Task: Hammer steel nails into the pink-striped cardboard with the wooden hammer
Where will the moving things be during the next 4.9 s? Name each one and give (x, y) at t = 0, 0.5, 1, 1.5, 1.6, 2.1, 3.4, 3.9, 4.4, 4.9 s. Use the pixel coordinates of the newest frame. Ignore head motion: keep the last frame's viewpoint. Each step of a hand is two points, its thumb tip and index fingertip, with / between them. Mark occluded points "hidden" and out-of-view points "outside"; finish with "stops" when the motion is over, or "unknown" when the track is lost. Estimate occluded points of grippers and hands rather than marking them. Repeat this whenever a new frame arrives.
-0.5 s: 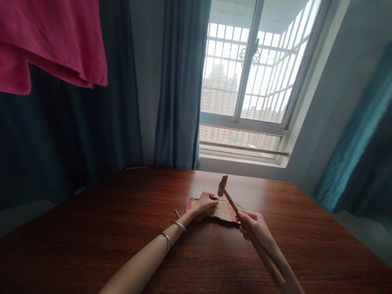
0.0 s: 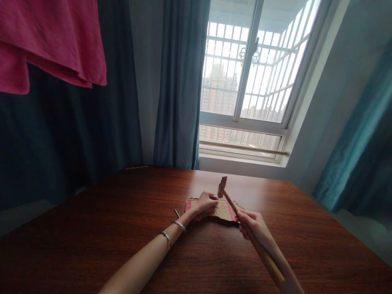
wooden-handled hammer: (243, 220) (243, 220) (243, 220) (243, 219) (245, 218) (258, 217) (263, 221) (264, 221) (265, 224) (266, 227)
steel nail: (177, 213) (177, 213) (177, 213) (177, 213) (177, 213) (177, 213) (177, 213) (189, 213) (201, 212) (214, 212)
left hand: (219, 202)/(218, 203) (219, 202)/(218, 204) (219, 202)/(218, 203) (218, 202)/(218, 203) (218, 202)/(218, 203) (209, 186)/(215, 189) (192, 199)/(186, 199) unknown
right hand: (240, 212)/(238, 220) (240, 211)/(238, 220) (240, 211)/(238, 220) (240, 211)/(237, 219) (241, 210)/(239, 218) (254, 214)/(252, 210) (262, 222)/(261, 218) (262, 222)/(262, 220) unknown

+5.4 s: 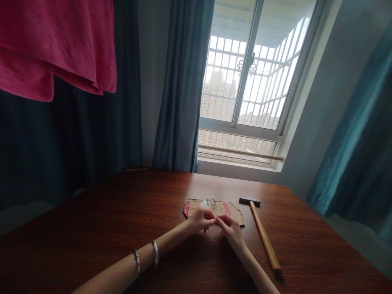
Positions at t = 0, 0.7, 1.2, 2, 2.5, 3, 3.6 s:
steel nail: (216, 220) (219, 199) (218, 201) stops
left hand: (218, 221)/(216, 224) (208, 184)/(214, 188) (216, 191)/(218, 194) (217, 198)/(218, 198) (218, 200)/(218, 199) stops
right hand: (218, 219)/(216, 222) (221, 197)/(219, 198) (219, 199)/(217, 200) (219, 201)/(215, 201) (219, 202)/(216, 202) (222, 202)/(219, 201) (258, 224)/(260, 226)

